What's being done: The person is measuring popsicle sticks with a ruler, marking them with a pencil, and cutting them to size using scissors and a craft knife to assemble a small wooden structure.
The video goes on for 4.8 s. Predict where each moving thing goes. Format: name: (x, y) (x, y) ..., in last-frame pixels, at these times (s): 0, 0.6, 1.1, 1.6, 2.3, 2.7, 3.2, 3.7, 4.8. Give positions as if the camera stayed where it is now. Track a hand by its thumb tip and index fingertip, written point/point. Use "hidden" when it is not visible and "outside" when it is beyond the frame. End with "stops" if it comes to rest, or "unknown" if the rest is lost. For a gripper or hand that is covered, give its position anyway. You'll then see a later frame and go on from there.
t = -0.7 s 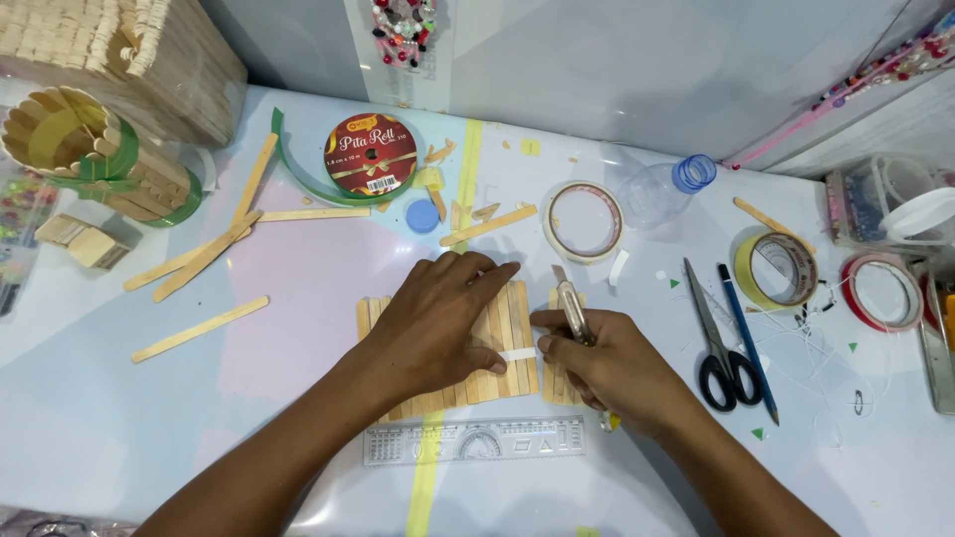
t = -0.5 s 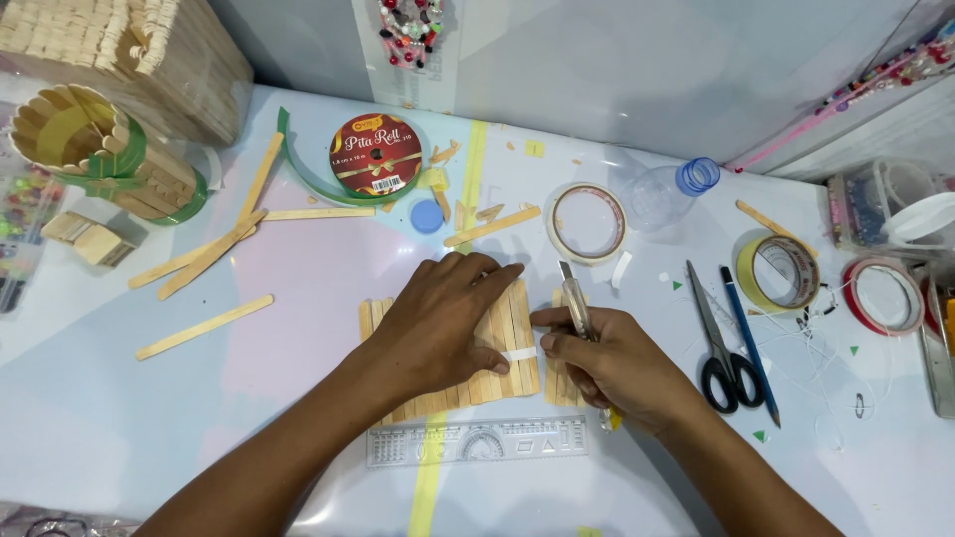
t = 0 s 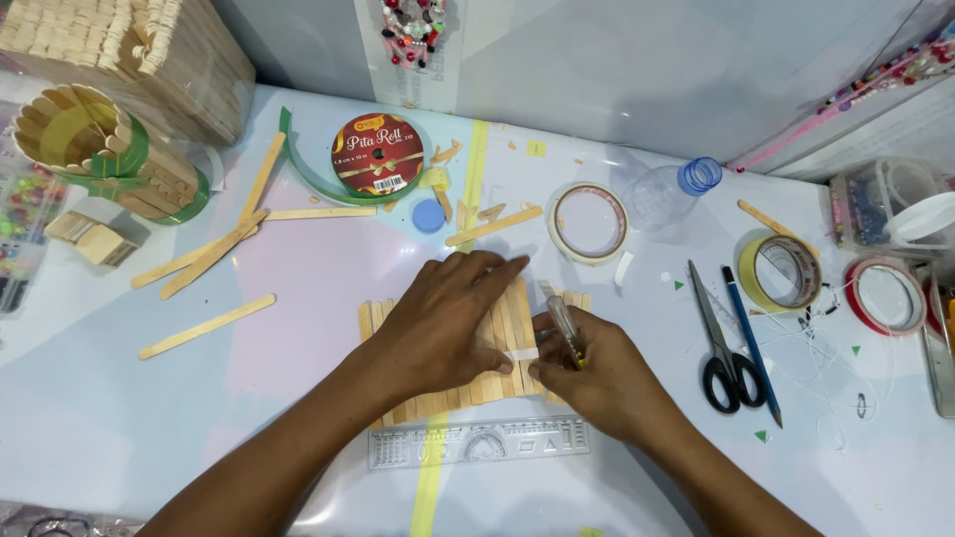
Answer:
taped popsicle stick panel: (454, 373) (449, 357) (454, 358) stops
craft knife: (566, 328) (574, 311) (580, 291) (576, 315) (557, 338) stops
left hand: (502, 370)/(521, 265) (505, 329)/(517, 259) (500, 312)/(490, 322) (509, 305)/(513, 304) stops
right hand: (544, 375)/(531, 334) (532, 341)/(535, 323) (537, 316)/(537, 273) (575, 328)/(570, 308) (548, 341)/(545, 338) (545, 341)/(542, 336) (546, 343)/(542, 339) (544, 344)/(542, 338) (544, 343)/(544, 318)

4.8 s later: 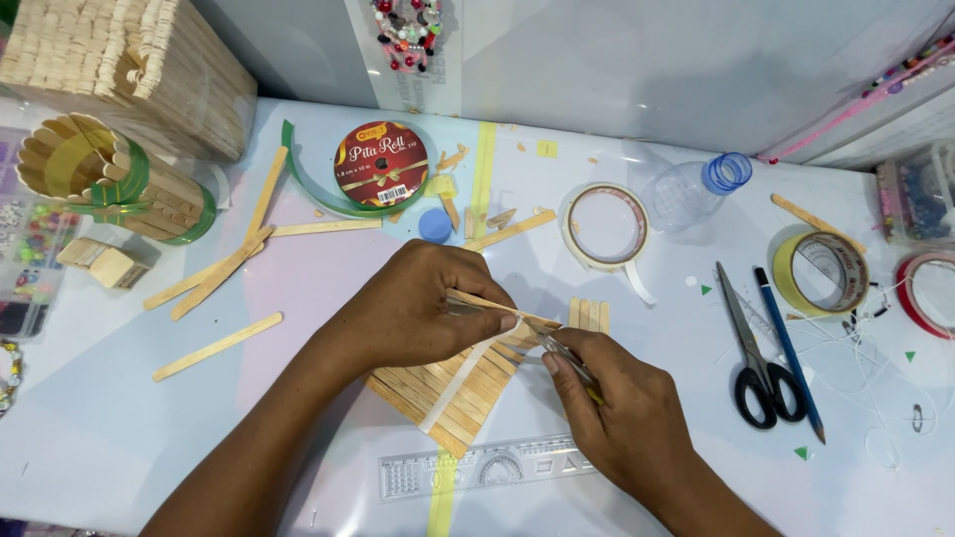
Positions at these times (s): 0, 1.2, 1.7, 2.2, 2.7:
craft knife: (567, 362) (582, 350) (580, 351) (579, 356) (589, 333)
left hand: (511, 322)/(517, 320) (529, 342)/(531, 337) (525, 340)/(534, 340) (523, 341)/(535, 341) (515, 315)/(527, 311)
right hand: (556, 364)/(556, 336) (545, 345)/(542, 342) (551, 347)/(545, 345) (545, 346)/(548, 336) (592, 341)/(557, 339)

